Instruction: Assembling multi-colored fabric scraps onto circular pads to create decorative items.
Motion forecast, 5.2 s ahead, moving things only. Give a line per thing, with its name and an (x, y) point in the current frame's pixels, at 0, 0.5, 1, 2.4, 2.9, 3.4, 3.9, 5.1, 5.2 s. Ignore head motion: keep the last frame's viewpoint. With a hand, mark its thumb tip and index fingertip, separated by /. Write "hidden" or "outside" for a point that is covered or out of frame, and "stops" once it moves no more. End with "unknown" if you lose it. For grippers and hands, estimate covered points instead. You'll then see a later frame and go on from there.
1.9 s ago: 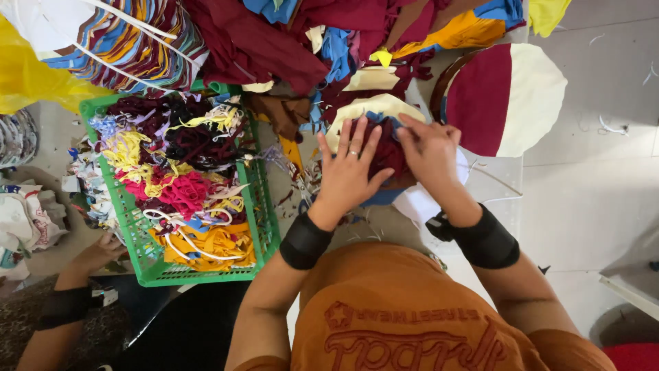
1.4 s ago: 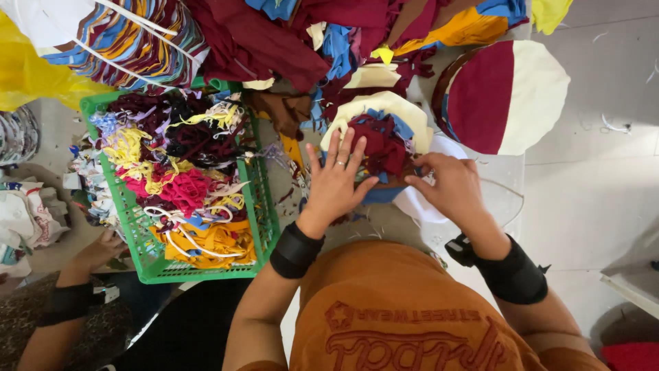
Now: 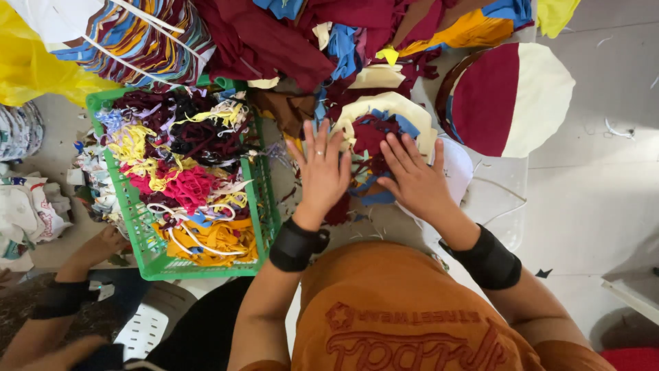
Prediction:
left hand: (351, 154)/(340, 130) (349, 141)/(355, 133) (373, 164)/(361, 126) (348, 167)/(345, 156) (340, 162)/(340, 155) (352, 179)/(348, 168) (360, 184)/(355, 183) (300, 179)/(292, 165) (298, 178)/(285, 155)
right hand: (379, 180)/(385, 144) (379, 180)/(384, 144) (384, 163)/(405, 120) (363, 190)/(357, 181) (360, 188)/(357, 171) (373, 181)/(381, 144) (374, 192)/(378, 189) (330, 232)/(321, 214) (333, 226)/(323, 202)

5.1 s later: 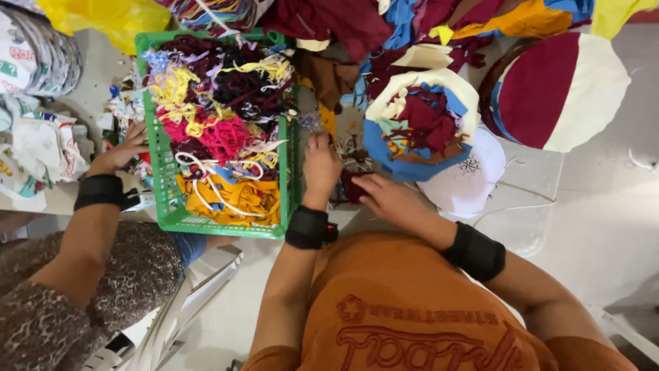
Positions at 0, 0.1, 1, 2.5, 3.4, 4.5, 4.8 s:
lavender fabric strands: (307, 122) (307, 122) hidden (366, 187) (379, 169) (453, 132) (457, 106)
left hand: (333, 150)/(327, 134) (330, 150)/(321, 124) (355, 178)/(357, 174) (328, 151)/(324, 146) (365, 163)/(363, 156) (369, 131)/(367, 124) (420, 105)/(418, 97)
right hand: (360, 202)/(353, 183) (362, 198)/(354, 174) (354, 189)/(359, 146) (374, 195)/(364, 182) (384, 172)/(383, 163) (458, 130)/(451, 125) (466, 101)/(459, 96)

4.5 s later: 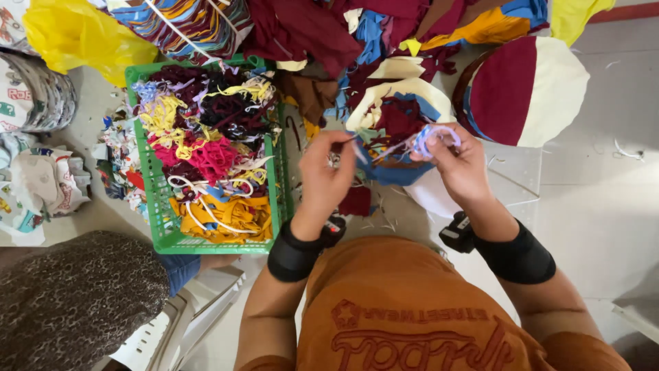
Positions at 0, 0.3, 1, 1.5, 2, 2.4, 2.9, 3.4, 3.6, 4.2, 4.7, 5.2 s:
lavender fabric strands: (430, 140) (434, 112) (423, 90) (417, 92) (414, 91) (413, 100) stops
left hand: (346, 143)/(343, 137) (395, 116)/(392, 109) (407, 92)/(412, 70) (410, 119)/(415, 81) (412, 123)/(399, 66) (393, 92)/(389, 88) (359, 112)/(356, 109) (330, 162)/(323, 136) (368, 134)/(362, 104) (398, 132)/(382, 93) (402, 157)/(395, 117) (384, 162)/(376, 155)
right hand: (432, 138)/(426, 133) (437, 110)/(430, 105) (433, 108)/(443, 89) (425, 98)/(427, 84) (423, 103)/(437, 91) (416, 111)/(437, 74) (417, 106)/(443, 75) (399, 123)/(407, 88) (388, 132)/(394, 94) (393, 132)/(402, 95) (423, 155)/(439, 117) (430, 161)/(455, 122)

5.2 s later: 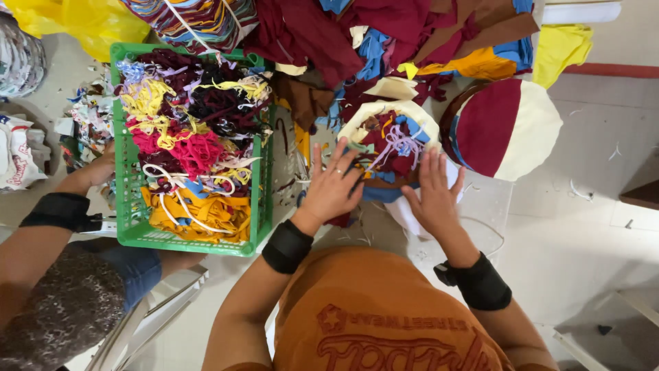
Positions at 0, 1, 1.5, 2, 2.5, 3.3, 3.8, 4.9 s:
pale yellow fabric strands: (249, 90) (249, 90) (242, 78) (258, 104) (329, 170) (416, 132) (421, 136) (421, 142)
left hand: (361, 185)/(354, 177) (332, 157)/(332, 148) (273, 93)/(247, 61) (267, 113)/(262, 109) (323, 170)/(323, 157) (299, 149)/(297, 146) (288, 154)/(285, 151) (324, 159)/(317, 135)
right hand: (404, 187)/(429, 154) (350, 196)/(349, 167) (318, 191)/(312, 168) (322, 187)/(316, 164) (336, 182)/(333, 158) (413, 148)/(429, 129) (415, 143)/(430, 133) (413, 152)/(429, 144)

